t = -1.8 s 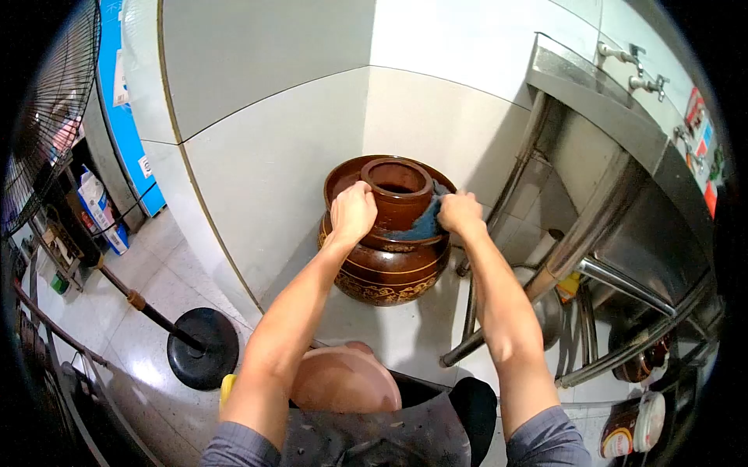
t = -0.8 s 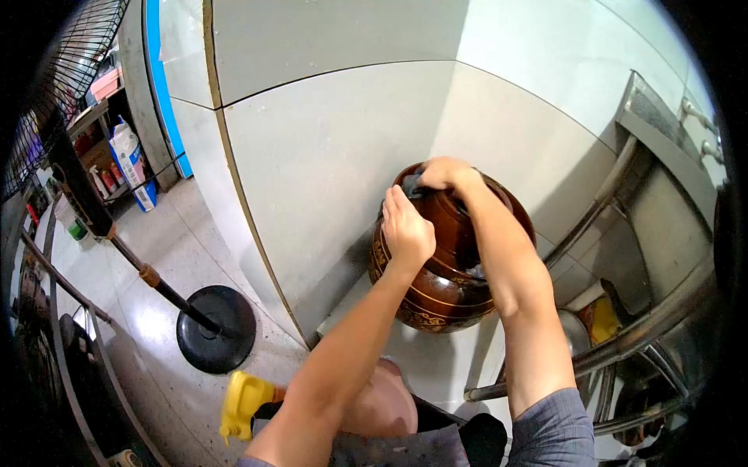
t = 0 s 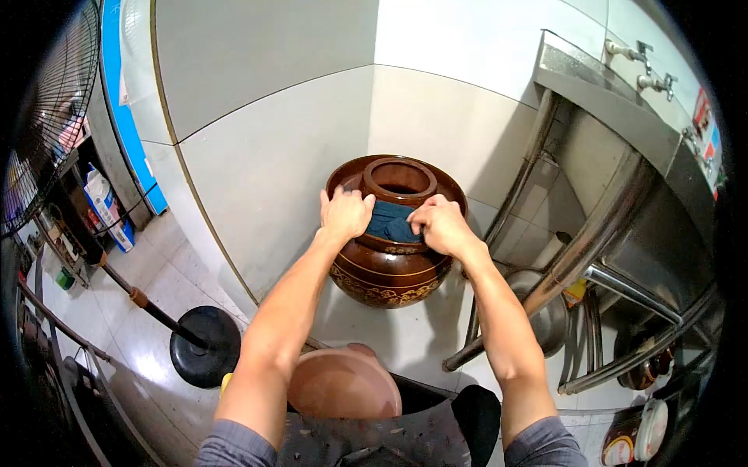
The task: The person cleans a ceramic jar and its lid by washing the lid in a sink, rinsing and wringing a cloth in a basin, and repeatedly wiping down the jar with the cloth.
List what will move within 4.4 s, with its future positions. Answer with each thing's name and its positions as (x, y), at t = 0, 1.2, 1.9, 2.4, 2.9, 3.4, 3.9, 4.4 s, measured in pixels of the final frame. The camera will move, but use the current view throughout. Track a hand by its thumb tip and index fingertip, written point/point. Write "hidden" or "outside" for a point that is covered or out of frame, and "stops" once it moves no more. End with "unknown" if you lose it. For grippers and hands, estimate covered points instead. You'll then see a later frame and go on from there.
dark blue-gray cloth: (393, 222) (358, 286) (343, 396) (336, 406) (328, 402) (332, 399) (343, 400) (340, 396)
left hand: (369, 192)/(354, 187) (319, 261)/(329, 260) (321, 389)/(330, 384) (307, 394)/(318, 386) (309, 396)/(313, 389) (312, 387)/(319, 383) (324, 387)/(327, 384) (326, 386)/(318, 381)
right hand: (427, 227)/(417, 229) (367, 272)/(370, 262) (344, 369)/(343, 361) (333, 402)/(322, 387) (320, 408)/(313, 396) (317, 382)/(321, 384) (328, 371)/(330, 382) (339, 364)/(320, 379)

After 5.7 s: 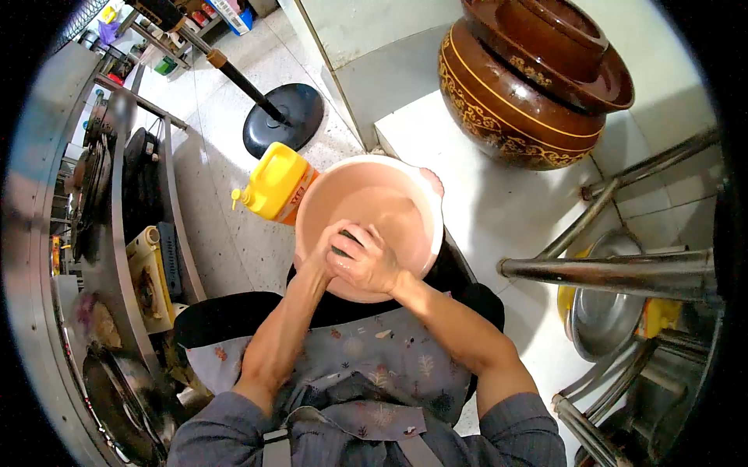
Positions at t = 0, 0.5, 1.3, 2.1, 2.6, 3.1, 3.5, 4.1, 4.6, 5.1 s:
dark blue-gray cloth: (346, 244) (352, 231) hidden (368, 184) (385, 150) outside (522, 41) (559, 76) (581, 91) (592, 91)
left hand: (350, 218)/(367, 222) (350, 208)/(368, 207) (352, 215)/(369, 210) (310, 160)/(337, 155) (359, 60)/(389, 77) unknown
right hand: (336, 266)/(335, 258) (341, 240)/(345, 239) (346, 225)/(353, 225) (436, 163)/(424, 153) (408, 222)/(393, 200) (642, 53)/(631, 28) (571, 57)/(593, 39) (581, 80)/(585, 91) (602, 12)/(612, 45) outside/(559, 6)

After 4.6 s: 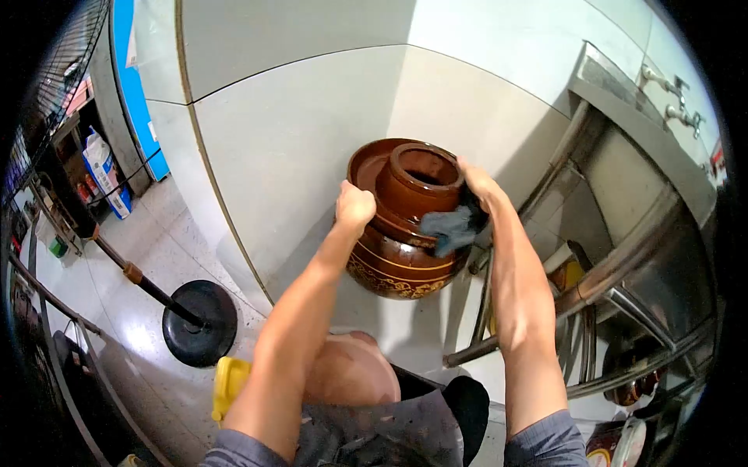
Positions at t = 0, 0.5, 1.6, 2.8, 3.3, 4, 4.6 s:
dark blue-gray cloth: (453, 225) (459, 216) (366, 155) (448, 221) (455, 222) (377, 156) (379, 166)
left hand: (359, 195)/(349, 187) (361, 195)/(348, 183) (363, 180)/(346, 181) (412, 215)/(406, 215) (375, 188)/(374, 175) (371, 190)/(355, 158) (370, 171)/(365, 151)
right hand: (459, 155)/(465, 169) (408, 133)/(416, 151) (377, 178)/(370, 170) (435, 230)/(462, 226) (469, 189)/(470, 192) (388, 146)/(398, 147) (390, 199)/(378, 190)

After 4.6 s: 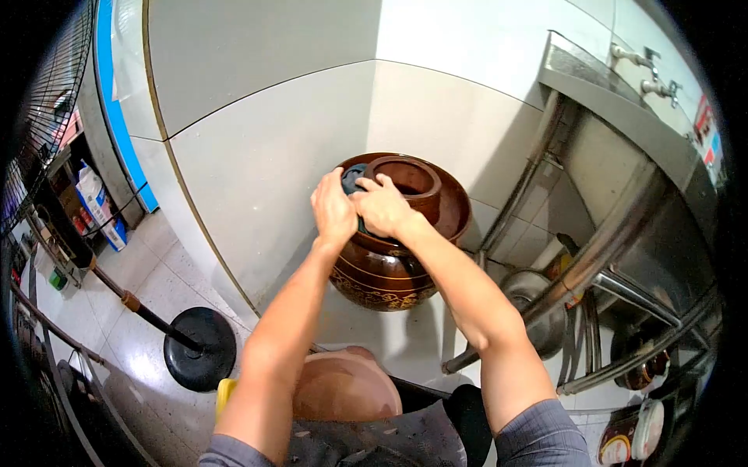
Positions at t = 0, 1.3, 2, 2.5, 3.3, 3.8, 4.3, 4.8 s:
dark blue-gray cloth: (354, 182) (392, 221) (324, 371) (328, 407) (333, 422) (338, 409) (343, 395) (333, 376)
left hand: (345, 188)/(338, 168) (372, 204)/(367, 203) (298, 370)/(327, 358) (290, 388)/(328, 370) (318, 397)/(331, 389) (324, 393)/(335, 388) (317, 387)/(329, 383) (309, 372)/(298, 353)
right hand: (367, 213)/(355, 205) (391, 215)/(387, 218) (325, 362)/(323, 358) (345, 432)/(323, 427) (328, 424)/(329, 422) (324, 417)/(332, 416) (345, 370)/(333, 374) (348, 357)/(333, 351)

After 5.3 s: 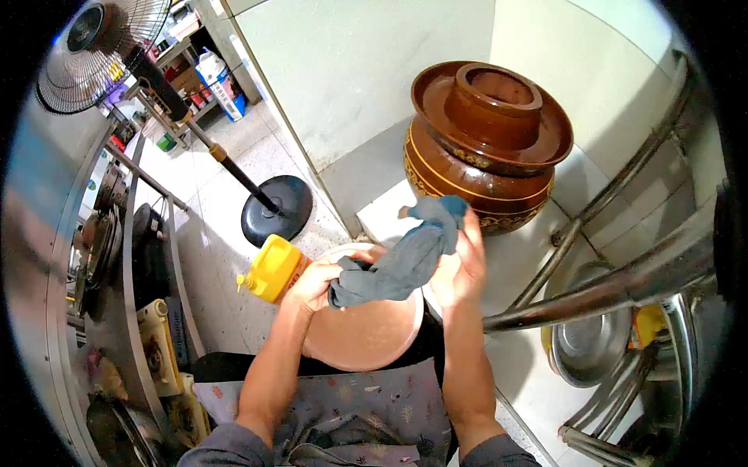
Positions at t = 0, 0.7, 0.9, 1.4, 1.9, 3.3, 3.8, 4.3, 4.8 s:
dark blue-gray cloth: (400, 257) (492, 131) (486, 132) (518, 158) (494, 66) (476, 133) (446, 111) (431, 90) (484, 73)
left hand: (347, 278)/(367, 262) (433, 109)/(432, 94) (451, 130)/(447, 125) (429, 81)/(416, 72) (420, 71)/(408, 66) (451, 112)/(445, 115) (423, 95)/(416, 66) (414, 87)/(412, 79) (418, 90)/(412, 77)
right hand: (462, 232)/(454, 195) (519, 150)/(534, 138) (517, 148)/(523, 159) (549, 78)/(558, 95) (430, 79)/(447, 82) (521, 149)/(531, 148) (485, 145)/(489, 146) (442, 90)/(430, 79) (521, 73)/(521, 79)

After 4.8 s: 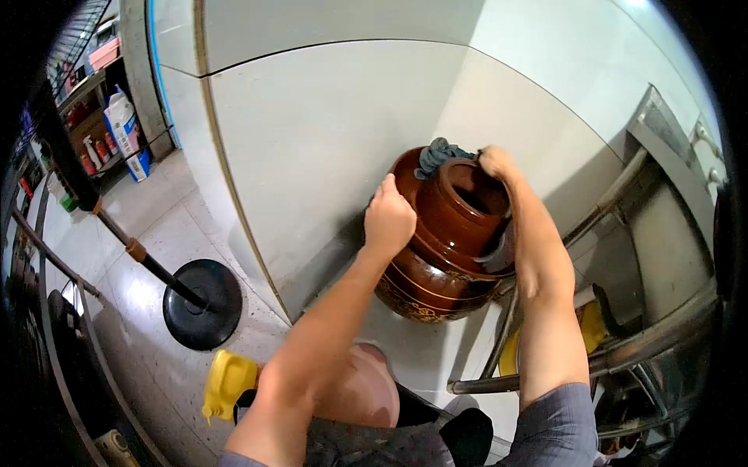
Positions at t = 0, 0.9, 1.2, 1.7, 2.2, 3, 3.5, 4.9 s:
dark blue-gray cloth: (442, 156) (522, 240) (446, 227) (490, 248) (470, 253) (418, 213) (453, 245) (392, 315)
left hand: (397, 194)/(388, 175) (398, 194)/(387, 175) (397, 195)/(390, 179) (399, 193)/(386, 173) (397, 196)/(385, 176) (398, 197)/(387, 178) (397, 194)/(386, 173) (338, 243)/(368, 243)
right hand: (482, 160)/(478, 163) (481, 253)/(479, 251) (450, 214)/(450, 180) (407, 216)/(414, 217) (433, 275)/(457, 241) (415, 225)/(428, 211) (456, 272)/(451, 246) (399, 312)/(411, 271)

